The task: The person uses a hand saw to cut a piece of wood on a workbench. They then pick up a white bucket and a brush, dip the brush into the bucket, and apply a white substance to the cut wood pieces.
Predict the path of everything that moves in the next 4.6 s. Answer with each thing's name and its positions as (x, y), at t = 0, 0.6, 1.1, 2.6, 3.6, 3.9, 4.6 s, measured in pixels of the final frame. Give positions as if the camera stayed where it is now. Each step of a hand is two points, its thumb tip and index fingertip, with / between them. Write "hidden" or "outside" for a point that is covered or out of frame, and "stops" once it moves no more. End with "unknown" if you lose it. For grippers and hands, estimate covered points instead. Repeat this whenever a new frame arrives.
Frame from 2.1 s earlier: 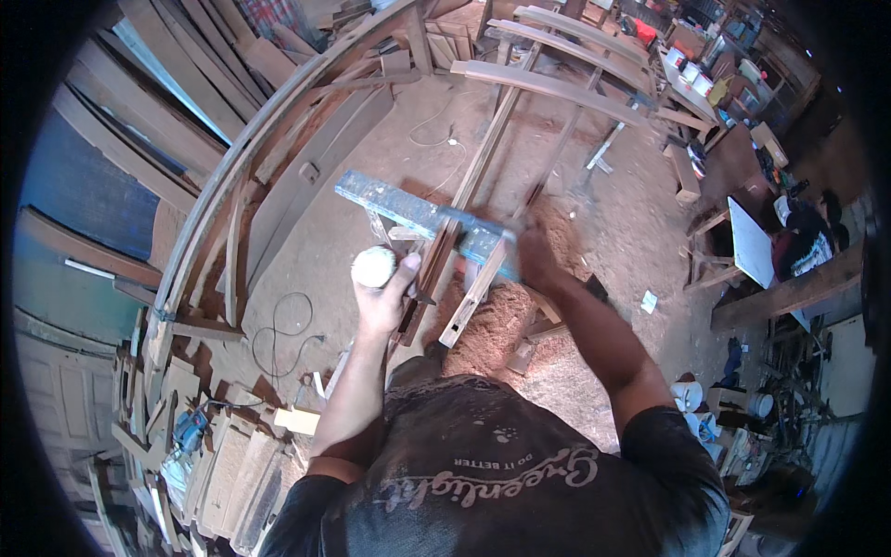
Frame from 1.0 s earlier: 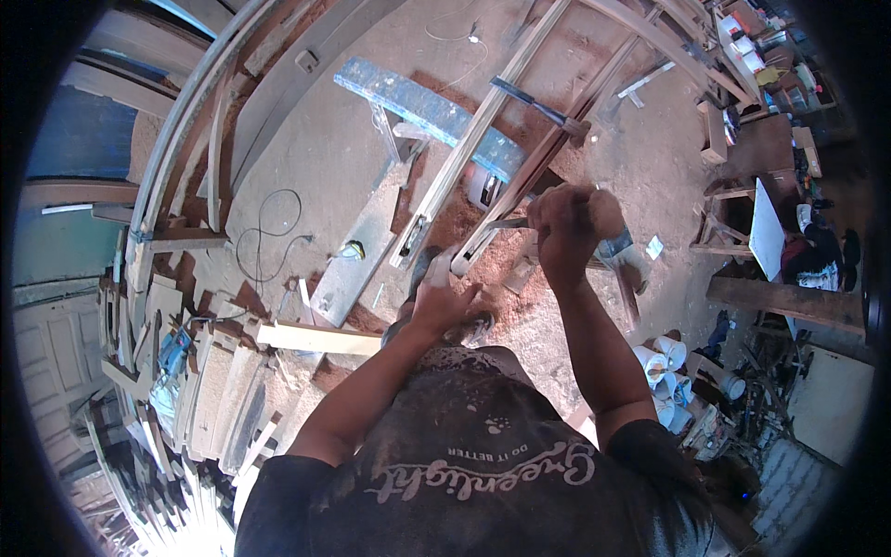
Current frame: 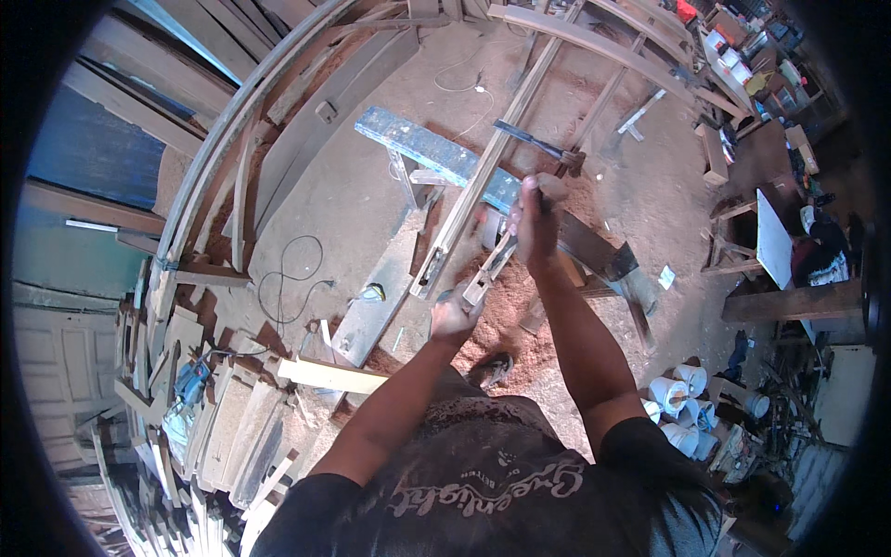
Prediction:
chisel with mushroomed wooden handle: (526, 216) (543, 217) (502, 287) (529, 225) (546, 211) (522, 255) (537, 214)
right hand: (525, 180)/(519, 191) (596, 154)/(567, 174) (496, 260)/(494, 254) (563, 186)/(535, 205) (610, 162)/(566, 175) (513, 233)/(513, 233) (600, 173)/(559, 184)

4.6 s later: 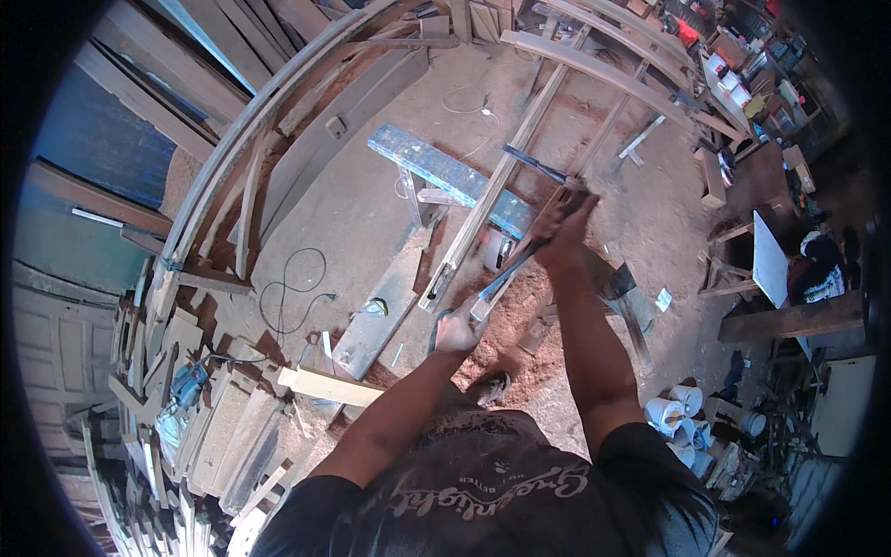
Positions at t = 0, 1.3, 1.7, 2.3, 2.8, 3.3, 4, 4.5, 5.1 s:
chisel with mushroomed wooden handle: (539, 235) (532, 252) (548, 231) (536, 249) (550, 231) (531, 237) (528, 248) (534, 238) (532, 255)
right hand: (599, 196)/(560, 207) (554, 222)/(536, 235) (603, 186)/(565, 200) (562, 227)/(540, 237) (597, 192)/(563, 202) (548, 215)/(528, 224) (548, 223)/(530, 235) (538, 226)/(532, 230) (560, 220)/(535, 230)

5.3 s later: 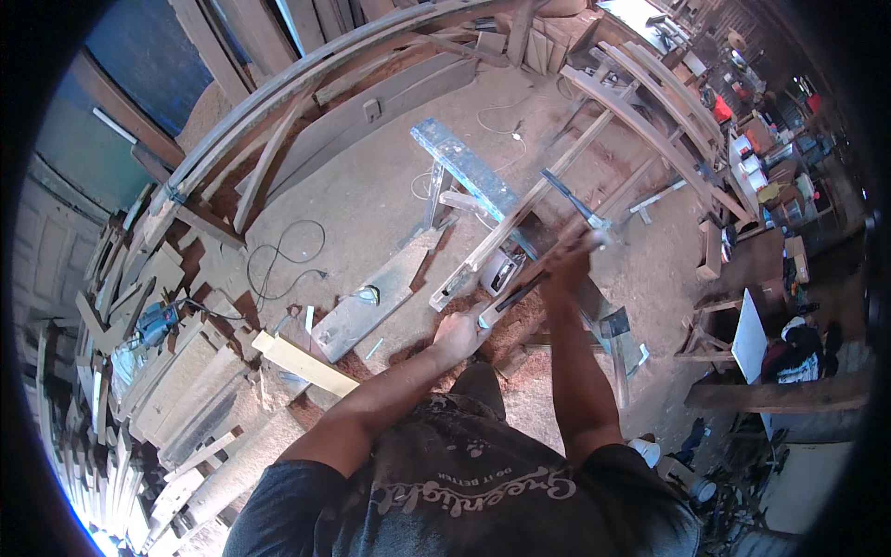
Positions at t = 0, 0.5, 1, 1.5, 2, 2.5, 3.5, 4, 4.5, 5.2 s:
chisel with mushroomed wooden handle: (546, 269) (517, 238) (489, 247) (501, 240) (487, 241) (481, 262) (518, 226) (492, 253) (501, 242) (497, 259)
left hand: (488, 327)/(487, 299) (440, 320)/(421, 294) (450, 311)/(443, 289) (452, 318)/(438, 316) (450, 308)/(446, 287) (448, 306)/(442, 287) (448, 302)/(443, 277) (449, 310)/(442, 287) (447, 315)/(443, 293) (447, 307)/(441, 286)
right hand: (607, 237)/(577, 240) (515, 218)/(515, 226) (540, 222)/(498, 230) (546, 223)/(509, 227) (529, 200)/(496, 215) (496, 250)/(478, 244) (586, 191)/(547, 201) (488, 247)/(487, 244) (546, 202)/(515, 221) (498, 241)/(493, 245)

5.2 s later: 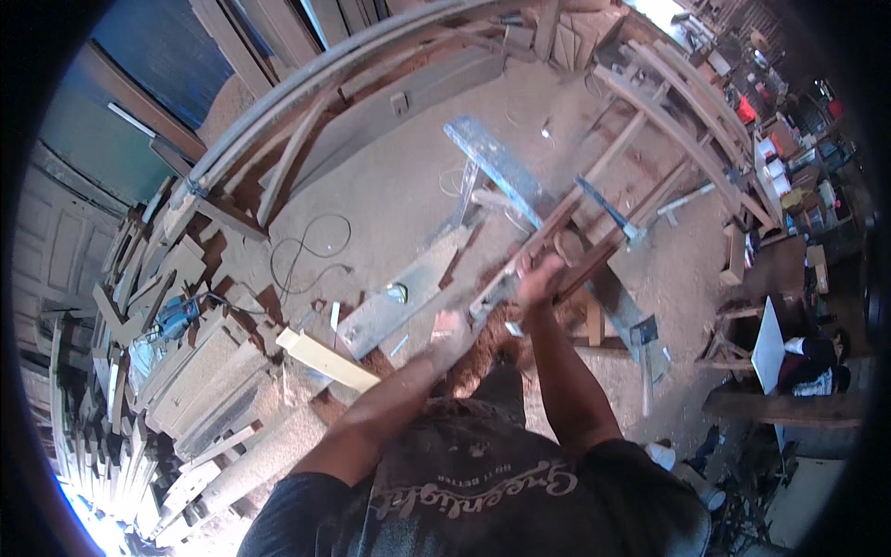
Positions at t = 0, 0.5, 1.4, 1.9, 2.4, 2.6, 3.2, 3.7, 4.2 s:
chisel with mushroomed wooden handle: (536, 265) (535, 256) (546, 266) (537, 269) (569, 268) (569, 262) (549, 273) (566, 256) (544, 261)
left hand: (483, 311)/(478, 290) (488, 318)/(482, 300) (492, 325)/(485, 296) (488, 328)/(483, 300) stops
right hand: (539, 247)/(532, 250) (579, 221)/(549, 238) (593, 247)/(569, 245) (585, 234)/(552, 245) (636, 221)/(599, 230) (634, 223)/(596, 232) (584, 236)/(554, 249) (614, 217)/(578, 234) (581, 234)/(548, 248)

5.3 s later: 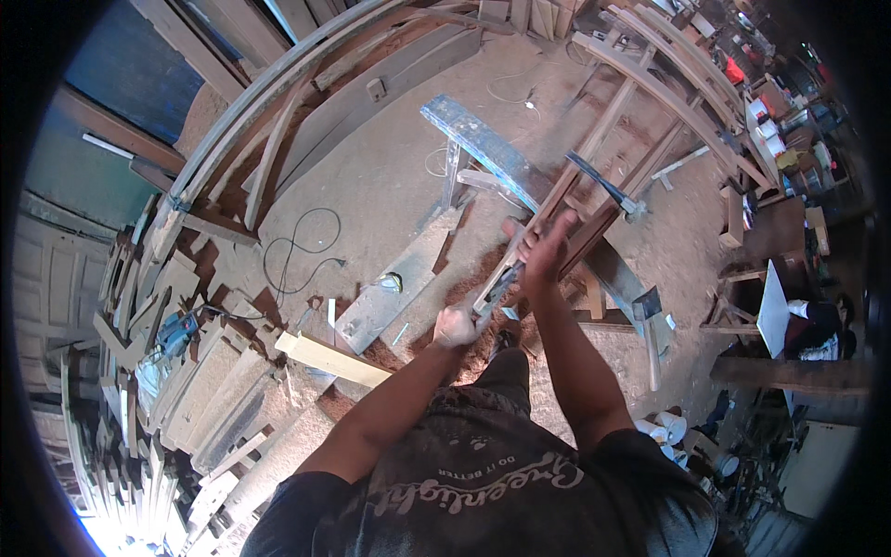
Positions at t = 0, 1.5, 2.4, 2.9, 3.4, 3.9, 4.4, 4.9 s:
chisel with mushroomed wooden handle: (533, 248) (556, 243) (593, 226) (540, 185) (542, 185) (566, 201) stops
pale wooden board with tenon ends: (333, 361) (333, 361) (333, 361) (333, 361) (333, 361) (338, 365) (377, 390) (360, 458)
left hand: (488, 317)/(480, 290) (482, 307)/(473, 285) (359, 389)/(378, 392) (443, 473)/(428, 476) (402, 417)/(393, 425) (350, 355)/(319, 374) (393, 382)/(361, 382) (401, 518)/(312, 458)
right hand: (575, 216)/(538, 229) (622, 185)/(582, 199) (590, 235)/(597, 206) (547, 203)/(547, 170) (550, 204)/(561, 176) (597, 361)/(607, 336) (556, 398)/(558, 374) (402, 426)/(382, 400)

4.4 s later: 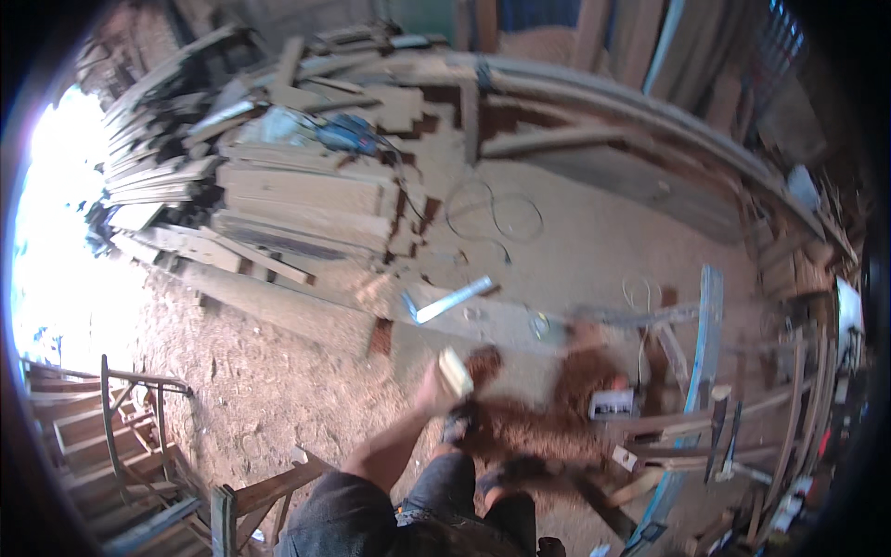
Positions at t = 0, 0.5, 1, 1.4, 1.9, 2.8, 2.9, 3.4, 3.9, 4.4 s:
pale wooden board with tenon ends: (455, 379) (475, 429) (512, 456) (564, 408) (539, 373) (515, 436) (538, 442) (628, 444) (618, 400) (686, 388)
left hand: (470, 388)/(445, 355) (477, 549)/(459, 424) outside/(687, 494) (541, 406)/(569, 375) (490, 331)/(521, 305) (424, 517)/(464, 385) (461, 522)/(512, 396) (608, 524)/(673, 384) (605, 444)/(639, 350) (716, 428)/(710, 321)
right hand: (538, 523)/(558, 511) (485, 446)/(490, 409) (569, 483)/(583, 457) (589, 502)/(620, 477) (645, 513)/(662, 508) (598, 518)/(596, 510) (605, 515)/(605, 506) (598, 472)/(616, 457) (699, 483)/(700, 475) (724, 455)/(739, 451)

